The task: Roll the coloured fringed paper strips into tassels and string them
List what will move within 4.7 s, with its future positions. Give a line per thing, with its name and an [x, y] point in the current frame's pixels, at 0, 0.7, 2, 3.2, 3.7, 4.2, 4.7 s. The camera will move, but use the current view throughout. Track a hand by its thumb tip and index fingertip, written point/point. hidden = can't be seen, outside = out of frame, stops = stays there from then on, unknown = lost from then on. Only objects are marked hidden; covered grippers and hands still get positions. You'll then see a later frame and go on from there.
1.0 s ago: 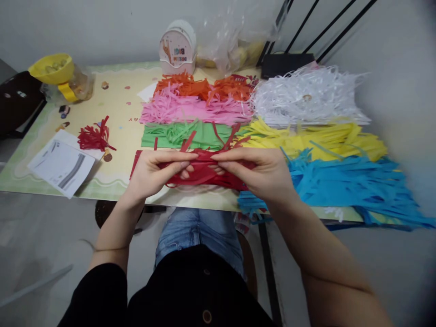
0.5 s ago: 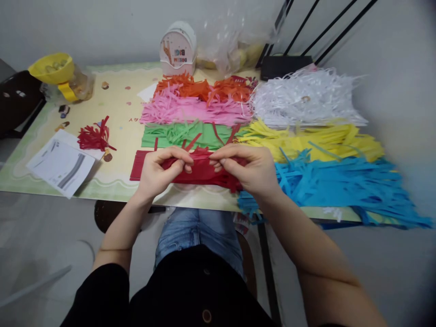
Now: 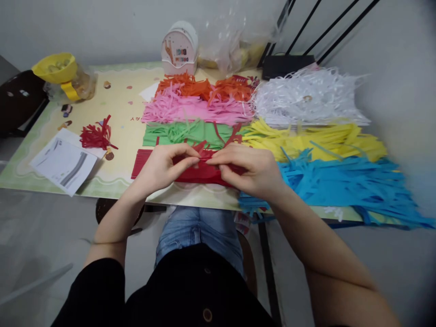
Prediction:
red fringed paper strip: [204, 158] [199, 155] [230, 155] [163, 148] [191, 149] [182, 151] [181, 154]
left hand: [199, 161]/[198, 163] [193, 154]/[198, 153] [233, 154]/[221, 160] [158, 137]/[156, 140] [194, 134]/[188, 141] [188, 134]/[185, 142] [184, 141]/[184, 146]
right hand: [218, 166]/[204, 164] [200, 160]/[201, 165] [229, 152]/[223, 157] [288, 123]/[283, 121] [232, 119]/[233, 113] [189, 133]/[189, 137] [181, 141]/[183, 138]

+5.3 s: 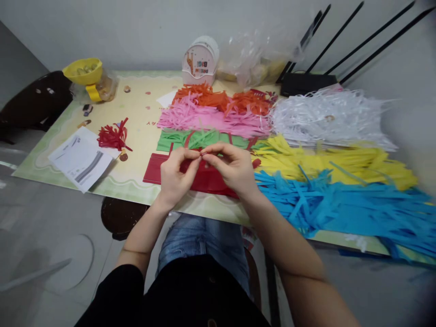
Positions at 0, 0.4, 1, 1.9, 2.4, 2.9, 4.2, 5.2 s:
red fringed paper strip: [202, 168] [206, 169] [205, 166] [133, 138] [108, 132] stops
green fringed paper strip: [202, 139] [202, 139] [202, 139] [202, 139] [202, 139] [202, 139] [219, 132] [222, 131]
left hand: [201, 159]/[199, 160] [207, 163]/[202, 159] [207, 155]/[198, 160] [113, 115]/[114, 120] [155, 139]/[155, 138] [205, 148]/[207, 146] [198, 140]/[195, 139] [206, 130]/[204, 129]
right hand: [202, 156]/[202, 156] [206, 157]/[202, 158] [204, 142]/[204, 150] [214, 153]/[210, 149] [201, 184]/[199, 180] [223, 156]/[215, 143] [222, 144]/[220, 143] [225, 130]/[225, 131]

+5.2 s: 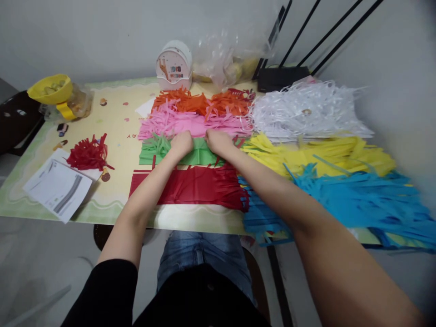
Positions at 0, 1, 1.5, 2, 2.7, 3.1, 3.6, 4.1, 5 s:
left hand: [188, 139]/[187, 138] [189, 144]/[191, 142] [187, 143]/[185, 146] [183, 138]/[183, 139] [186, 140]/[189, 139] [188, 137]/[187, 139] [190, 136]/[191, 136] [195, 138]/[194, 135] unknown
right hand: [207, 137]/[208, 137] [209, 144]/[207, 144] [208, 142]/[209, 144] [210, 136]/[210, 136] [210, 139]/[208, 139] [207, 137]/[208, 137] [206, 139]/[206, 137] [208, 135]/[204, 133] [187, 151]/[182, 141]

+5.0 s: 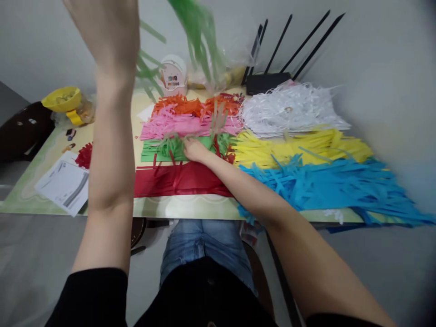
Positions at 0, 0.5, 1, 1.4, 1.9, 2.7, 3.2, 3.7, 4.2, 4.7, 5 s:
green fringed paper strip: [194, 143] [192, 153] [200, 159] [201, 156] [200, 169] [205, 149] [204, 129] [213, 144] [205, 149] [185, 159] [178, 164]
right hand: [185, 148]/[181, 140] [195, 163]/[192, 145] [211, 160]/[207, 158] [213, 157]/[212, 157] [213, 171]/[202, 177] [194, 146]/[191, 145] [273, 123]/[268, 125] [267, 133]/[264, 132] [203, 145]/[206, 142] [187, 147]/[192, 149] [182, 148]/[188, 150]

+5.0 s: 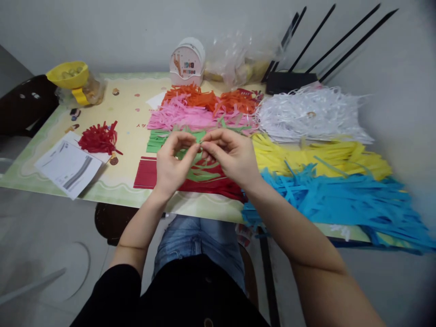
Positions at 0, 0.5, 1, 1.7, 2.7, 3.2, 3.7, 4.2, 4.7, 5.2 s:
green fringed paper strip: [198, 160] [199, 164] [189, 167] [89, 133] [92, 129] stops
green fringed paper strip: [158, 141] [158, 141] [158, 141] [158, 141] [158, 141] [205, 142] [203, 142] [203, 140] [202, 140] [206, 140]
left hand: [203, 145]/[196, 146] [199, 151]/[192, 148] [185, 154]/[186, 158] [115, 130]/[113, 133] [173, 145]/[172, 146] [203, 157]/[202, 145] [193, 144]/[197, 144] [192, 140]/[190, 143] [193, 134]/[189, 134] [198, 137]/[198, 138]
right hand: [199, 142]/[202, 144] [193, 152]/[194, 146] [180, 146]/[183, 145] [208, 155]/[208, 151] [212, 153]/[211, 151] [215, 147]/[211, 144] [214, 144]/[210, 141] [216, 140]/[215, 140] [214, 135]/[216, 133] [213, 134]/[213, 133]

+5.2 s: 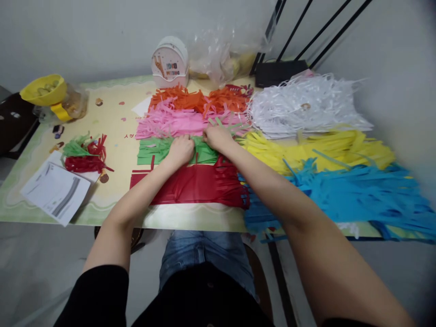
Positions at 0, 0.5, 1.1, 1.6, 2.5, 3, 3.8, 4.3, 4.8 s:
green fringed paper strip: [198, 145] [194, 144] [194, 110] [198, 120] [212, 151] [219, 151] [212, 155] [214, 148] [213, 147]
left hand: [190, 144]/[190, 144] [188, 143]/[187, 144] [184, 90]/[185, 93] unknown
right hand: [204, 138]/[205, 136] [197, 154]/[196, 152] [197, 155]/[192, 151] [208, 137]/[202, 133] [238, 151]/[253, 154] [237, 160]/[247, 154] [250, 166]/[246, 166] [236, 157]/[228, 144] [236, 154]/[233, 147]

